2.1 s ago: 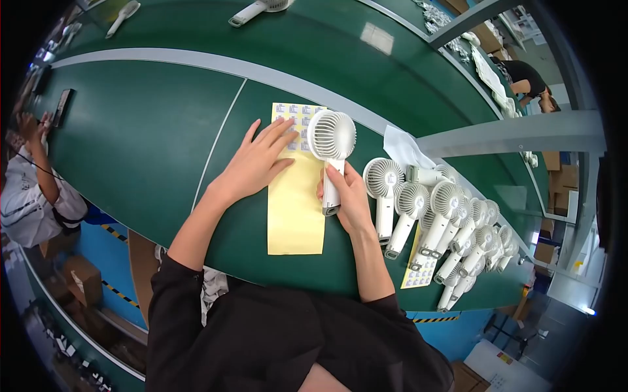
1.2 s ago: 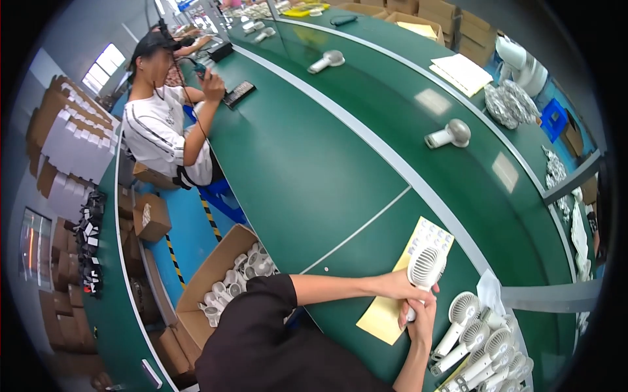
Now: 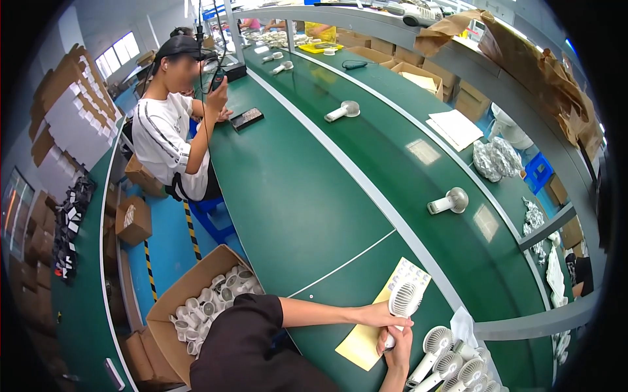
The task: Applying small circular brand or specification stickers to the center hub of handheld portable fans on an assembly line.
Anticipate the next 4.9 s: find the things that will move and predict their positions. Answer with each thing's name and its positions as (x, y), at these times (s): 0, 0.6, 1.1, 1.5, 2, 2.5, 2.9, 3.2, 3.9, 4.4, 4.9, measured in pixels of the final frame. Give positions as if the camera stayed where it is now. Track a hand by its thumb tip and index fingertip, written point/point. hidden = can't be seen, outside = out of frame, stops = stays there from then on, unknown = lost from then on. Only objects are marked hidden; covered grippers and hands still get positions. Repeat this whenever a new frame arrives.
white handheld fan: (400, 310) (396, 313) (393, 312) (393, 312) (397, 308) (402, 306) (402, 305) (396, 307) (436, 312) stops
left hand: (409, 323)/(413, 319) (403, 323)/(407, 320) (404, 322)/(405, 319) (402, 322)/(403, 321) (408, 313)/(405, 292) (411, 306)/(415, 287) (407, 310)/(415, 304) (405, 317)/(412, 307) unknown
right hand: (391, 325)/(390, 319) (387, 327)/(391, 319) (384, 326)/(382, 322) (385, 326)/(382, 322) (380, 322)/(390, 311) (382, 319)/(397, 306) (391, 318)/(395, 314) (389, 319)/(388, 311) (433, 319)/(428, 312) stops

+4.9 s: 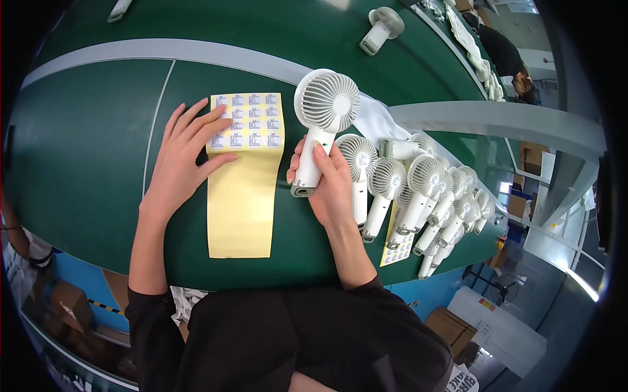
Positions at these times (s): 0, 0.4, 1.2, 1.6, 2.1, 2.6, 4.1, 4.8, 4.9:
white handheld fan: (320, 129) (319, 131) (298, 149) (286, 160) (286, 160) (286, 160) (266, 197) (442, 249) (454, 251)
yellow sticker sheet: (243, 174) (246, 159) (233, 186) (235, 168) (233, 164) (234, 163) (184, 144) (189, 140) (194, 142)
small round sticker: (237, 141) (237, 139) (237, 134) (286, 122) (281, 131) (279, 133) (242, 180) hidden hidden
left hand: (230, 155)/(229, 119) (216, 146)/(214, 116) (223, 148)/(223, 128) (206, 127)/(210, 114) (203, 123)/(207, 112) (202, 120)/(206, 109) (153, 92)/(156, 79) (152, 92)/(155, 79) (155, 87)/(161, 81)
right hand: (317, 146)/(304, 140) (316, 146)/(305, 141) (240, 143)/(236, 122) (287, 133)/(292, 123) (287, 134)/(290, 127) (285, 133)/(289, 128) (276, 218)/(270, 188) (454, 249)/(454, 248) (476, 239)/(475, 237)

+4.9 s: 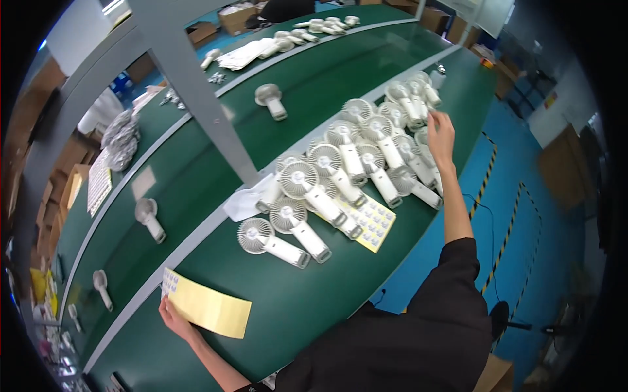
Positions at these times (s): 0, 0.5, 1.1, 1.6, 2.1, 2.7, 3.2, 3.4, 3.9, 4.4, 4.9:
yellow sticker sheet: (206, 306) (207, 304) (209, 304) (209, 306) (207, 304) (203, 308) (193, 317) (180, 320) (230, 299) (225, 301) (214, 335)
white handheld fan: (271, 100) (283, 98) (322, 103) (285, 146) (220, 248) (216, 286) (216, 286) (216, 286) (227, 283) (238, 281) (250, 278)
white handheld fan: (149, 218) (149, 218) (149, 218) (149, 218) (149, 218) (182, 185) (175, 214) (186, 232) (207, 241) (201, 291) (224, 309)
left hand: (166, 300)/(167, 295) (179, 294)/(178, 287) (177, 291)/(178, 284) (177, 290)/(178, 283) (175, 293)/(175, 285) (179, 294)/(180, 286) (176, 304)/(178, 296) (155, 309)/(162, 300) (214, 282)/(215, 273) (203, 304)/(198, 284) (193, 324)/(178, 313)
right hand: (430, 117)/(429, 116) (275, 107)/(284, 100) (319, 108)/(316, 124) (295, 157)/(280, 182) (217, 263)/(227, 258) (182, 190)/(195, 174) (182, 216)/(186, 218) (197, 239)/(199, 240) (218, 257)/(215, 247) (221, 314)/(211, 295) (262, 288)/(264, 269)

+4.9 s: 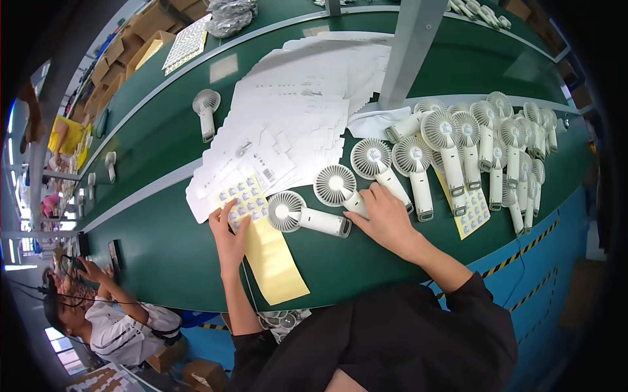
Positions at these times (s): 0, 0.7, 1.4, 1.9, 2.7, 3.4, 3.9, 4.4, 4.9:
yellow sticker sheet: (263, 240) (277, 216) (277, 216) (277, 216) (277, 216) (277, 216) (276, 229) (280, 253) (280, 253)
white handheld fan: (347, 198) (364, 219) stops
white handheld fan: (304, 217) (304, 217) (304, 217) (304, 217) (304, 217) (304, 217) (297, 251) (319, 275) (319, 275)
stack of flat white cartons: (286, 122) (293, 111) (305, 103) (296, 110) (293, 127) (298, 115) (294, 128) (291, 128) (279, 131)
left hand: (243, 218)/(231, 201) (220, 224)/(201, 206) (258, 173)/(242, 149) (268, 171)/(246, 147) (302, 67)/(290, 75) (300, 56)/(285, 74) (304, 53)/(290, 76) (303, 56)/(290, 74) (288, 74)/(265, 97)
right hand: (351, 214)/(363, 196) (388, 36)/(381, 33) (362, 41)/(381, 41) (311, 51)/(327, 57) (325, 50)/(327, 53) (299, 203)/(287, 169) (289, 262)/(277, 214) (297, 220)/(286, 190) (296, 193)/(276, 170)

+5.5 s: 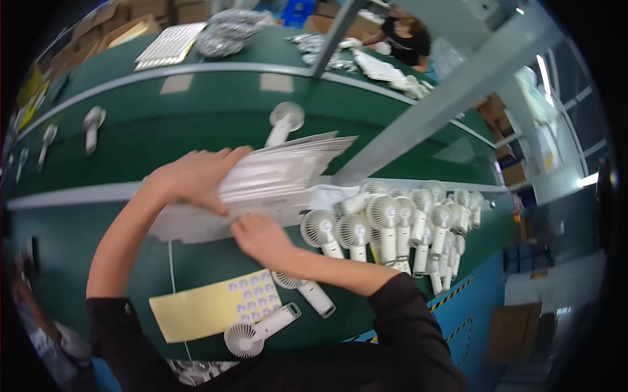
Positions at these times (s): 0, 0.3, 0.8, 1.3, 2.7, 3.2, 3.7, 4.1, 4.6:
stack of flat white cartons: (253, 191) (245, 192) (236, 205) (195, 218) (200, 221) (203, 227) (166, 207) (147, 207) (120, 193)
left hand: (224, 216)/(246, 152) (226, 211)/(235, 160) (223, 227)/(235, 176) (188, 240)/(190, 186) (191, 248)/(179, 180) (210, 239)/(212, 181) (172, 212)/(162, 158) (147, 185)/(140, 158) (101, 197)/(101, 172)
right hand: (244, 241)/(243, 232) (265, 205)/(250, 147) (264, 218)/(246, 173) (229, 229)/(206, 179) (207, 245)/(189, 190) (245, 275)/(245, 260) (193, 243)/(196, 241) (153, 213)/(158, 209) (122, 219)/(138, 204)

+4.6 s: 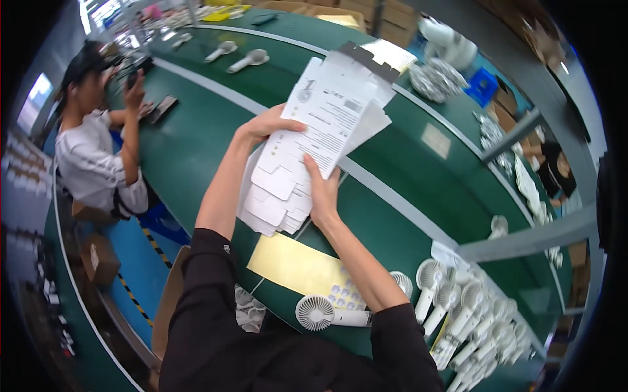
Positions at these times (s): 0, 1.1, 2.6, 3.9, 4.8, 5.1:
stack of flat white cartons: (314, 137) (278, 112) (303, 139) (330, 161) (270, 153) (267, 162)
white handheld fan: (498, 227) (498, 227) (498, 227) (498, 227) (498, 227) (525, 269)
left hand: (302, 127)/(304, 110) (263, 167)/(256, 118) (285, 162)/(274, 133) (278, 170)/(290, 155) (249, 168)/(248, 147) (244, 187)/(242, 167)
right hand: (307, 155)/(317, 156) (293, 175)/(325, 124) (301, 184)/(326, 151) (340, 223)/(394, 174) (532, 261)/(532, 261) (517, 271)/(522, 269)

